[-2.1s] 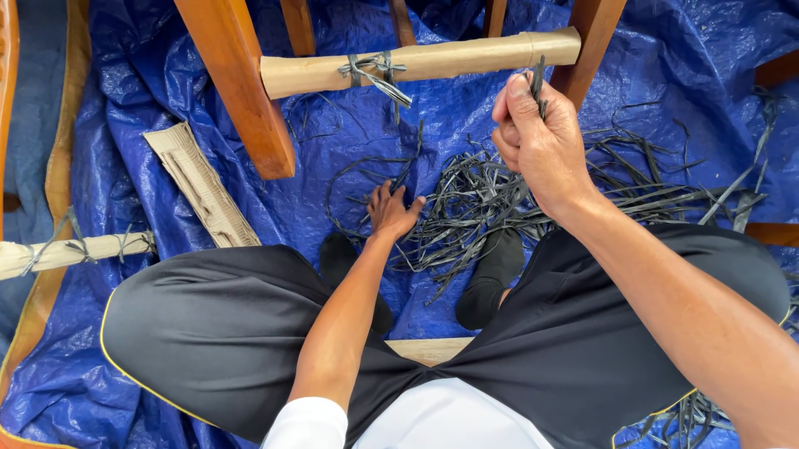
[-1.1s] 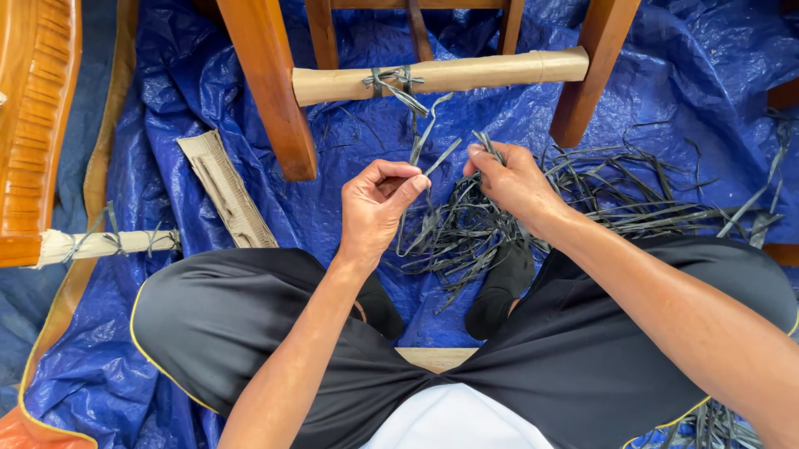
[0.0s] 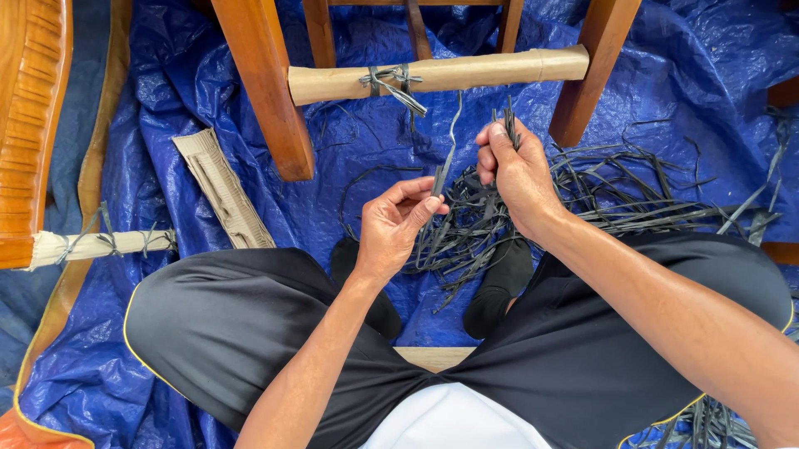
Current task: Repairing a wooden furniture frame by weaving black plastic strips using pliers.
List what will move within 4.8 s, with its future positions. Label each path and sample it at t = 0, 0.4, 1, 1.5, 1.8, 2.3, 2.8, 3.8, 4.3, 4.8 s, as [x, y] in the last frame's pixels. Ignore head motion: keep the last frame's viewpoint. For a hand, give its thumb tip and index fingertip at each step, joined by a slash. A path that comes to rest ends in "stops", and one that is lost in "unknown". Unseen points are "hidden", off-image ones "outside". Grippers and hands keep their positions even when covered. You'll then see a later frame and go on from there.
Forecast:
bundle of black plastic strips: [509, 131] [521, 126] [519, 121] [468, 155] [453, 164] [460, 145] [527, 125] [539, 129] [521, 124] [553, 108]
single black plastic strip: [443, 168] [459, 185] [450, 197] [412, 174] [419, 168] hidden hidden hidden hidden hidden
left hand: [435, 202]/[438, 182] [447, 213]/[452, 200] [445, 211]/[450, 207] [424, 188]/[424, 182] [432, 185]/[412, 171] [458, 191]/[434, 139] [489, 212]/[490, 222] [406, 202]/[408, 175] [491, 161]/[499, 139] [443, 183]/[443, 178]
right hand: [493, 124]/[481, 143] [508, 111]/[488, 129] [504, 108]/[491, 129] [436, 168]/[447, 162] [425, 183]/[434, 180] [450, 155]/[460, 164] [524, 94]/[517, 121] [503, 129]/[523, 145] [492, 124]/[503, 128] [535, 105]/[532, 128]

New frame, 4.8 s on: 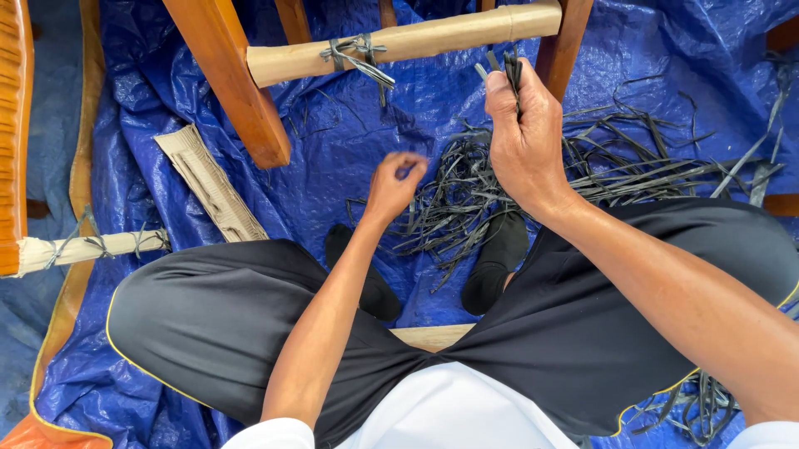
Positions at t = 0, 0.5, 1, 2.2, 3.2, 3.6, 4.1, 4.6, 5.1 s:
bundle of black plastic strips: [513, 77] [495, 98] [489, 100] [485, 97] [601, 47] [644, 72] [509, 94] [445, 120] [449, 119]
few loose black plastic strips: hidden hidden hidden hidden hidden [450, 213] [368, 176] [361, 177] [376, 163]
left hand: [423, 166]/[425, 162] [409, 198]/[407, 193] [382, 161]/[384, 153] [462, 182]/[458, 173] [471, 243]/[467, 180] [431, 210]/[436, 193] [367, 178]/[358, 175] [367, 189]/[363, 189] [385, 172]/[385, 180]
right hand: [493, 75]/[495, 100] [472, 95]/[473, 118] [452, 107]/[473, 122] [468, 92]/[460, 129] [583, 36]/[564, 91] [622, 71]/[599, 122] [489, 90]/[490, 131] [426, 119]/[438, 152] [431, 117]/[442, 152]

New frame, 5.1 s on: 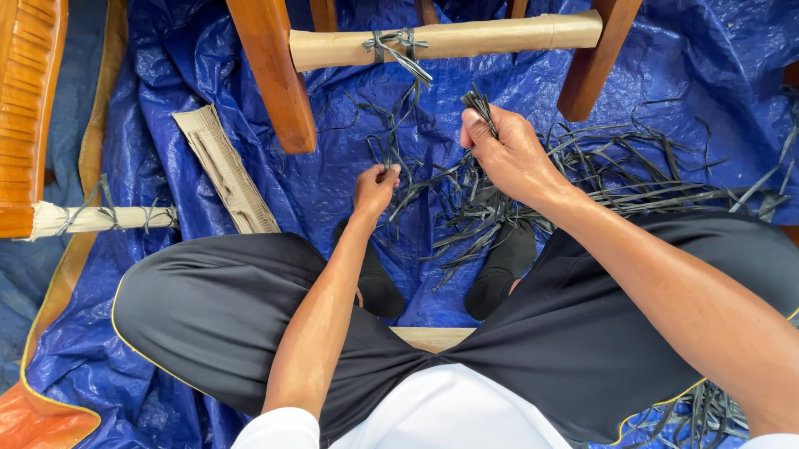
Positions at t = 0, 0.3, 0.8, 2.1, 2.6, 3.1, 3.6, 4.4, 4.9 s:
bundle of black plastic strips: [482, 115] [496, 105] [498, 110] [446, 148] [439, 153] [462, 123] [459, 119] [452, 135] [440, 139]
few loose black plastic strips: [390, 156] [396, 136] [475, 161] [413, 108] [402, 118] [402, 132] [396, 136] hidden hidden
left hand: [398, 166]/[397, 174] [397, 146]/[405, 153] [468, 187]/[458, 194] [412, 111]/[442, 111] [407, 130]/[422, 139] [421, 140]/[435, 147] [418, 141]/[435, 143] [434, 152]/[438, 164] [431, 158]/[435, 161]
right hand: [465, 111]/[470, 148] [477, 105]/[475, 137] [490, 100]/[464, 120] [434, 148]/[430, 172] [424, 155]/[418, 180] [435, 122]/[429, 120] [441, 118]/[445, 130] [431, 128]/[445, 132] [417, 139]/[422, 136]

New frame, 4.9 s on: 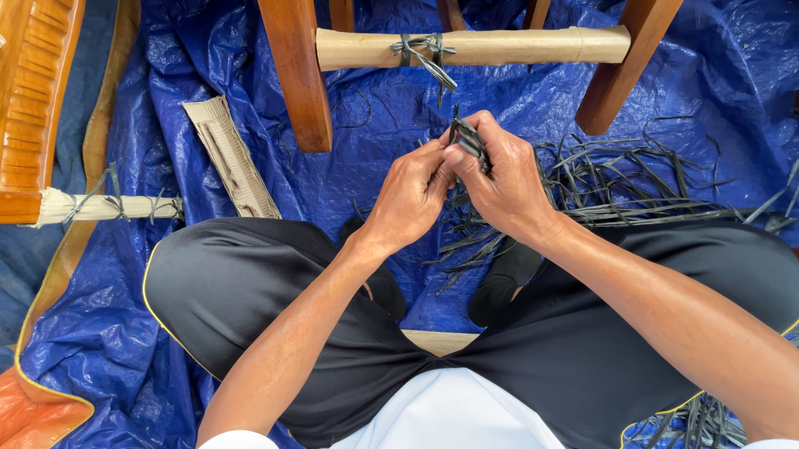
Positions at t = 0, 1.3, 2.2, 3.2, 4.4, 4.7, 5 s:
left hand: [458, 161]/[460, 164] [474, 164]/[474, 135] [462, 144]/[448, 130] [476, 162]/[465, 141] [478, 166]/[457, 99] [484, 174]/[471, 116] [488, 167]/[473, 119]
right hand: [449, 141]/[453, 138] [463, 154]/[461, 143] [455, 151]/[467, 141] [466, 156]/[475, 143] [460, 160]/[464, 146] [461, 156]/[451, 120] [462, 156]/[447, 120]

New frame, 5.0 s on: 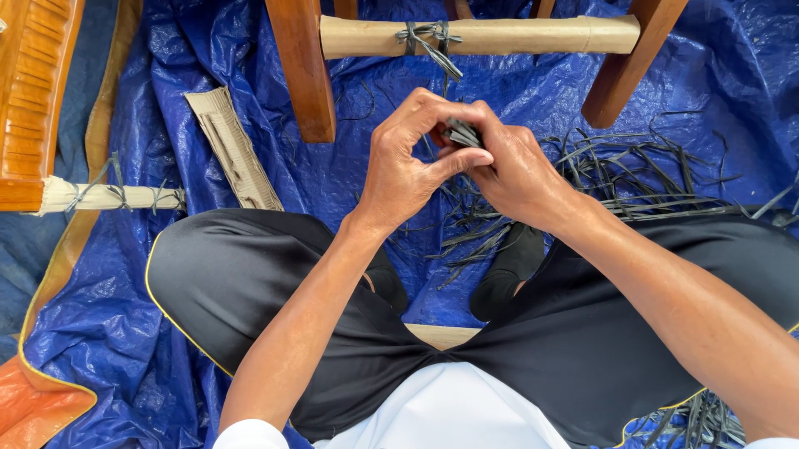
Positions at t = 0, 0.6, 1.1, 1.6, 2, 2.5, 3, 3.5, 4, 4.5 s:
bundle of black plastic strips: [463, 135] [552, 78] [594, 90] [541, 101] [505, 118] [540, 95] [532, 94] [545, 84] [519, 97] [658, 65]
single black plastic strip: hidden hidden [428, 178] [441, 123] [457, 120] [488, 127] [487, 120] [501, 127] [493, 134] hidden
left hand: [489, 161]/[475, 112] [448, 132]/[446, 133] [444, 182]/[435, 179] [443, 138]/[441, 126] [457, 136]/[467, 130] [479, 150]/[488, 147] [480, 150]/[488, 148] [491, 161]/[501, 158] [483, 157]/[494, 156] [458, 180]/[462, 176]
right hand: [464, 150]/[448, 114] [512, 97]/[538, 113] [539, 108]/[601, 136] [514, 104]/[525, 136] [484, 124]/[473, 128] [504, 101]/[510, 116] [515, 93]/[496, 107] [515, 91]/[506, 106] [500, 99]/[486, 116] [644, 44]/[607, 103]

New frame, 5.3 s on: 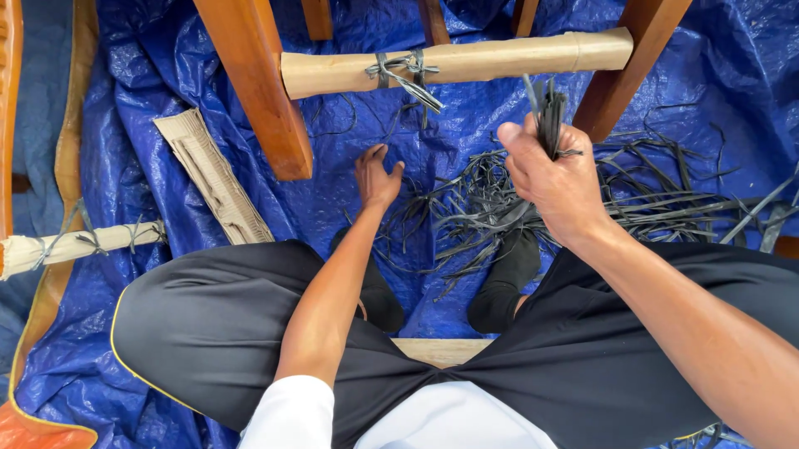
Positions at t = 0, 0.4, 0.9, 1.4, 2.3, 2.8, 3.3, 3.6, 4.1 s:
bundle of black plastic strips: [549, 122] [522, 112] [576, 104] [624, 87] [522, 134] [487, 140] [466, 160] [465, 151] [483, 125]
single black plastic strip: hidden hidden hidden hidden [447, 171] [411, 166] [420, 183] [408, 162] [410, 161]
left hand: [401, 164]/[385, 147] [421, 154]/[418, 144] [475, 192]/[481, 183] [396, 194]/[391, 181] [426, 179]/[432, 178] [411, 183]/[411, 156] [414, 183]/[417, 174] [411, 164]/[417, 152] [405, 156]/[409, 152]
right hand: [508, 129]/[535, 160] [503, 111]/[494, 145] [571, 80]/[530, 92] [603, 63]/[595, 108] [512, 129]/[495, 127] [467, 153]/[470, 166] [440, 169]/[448, 176] [442, 167]/[449, 184] [467, 137]/[475, 144]

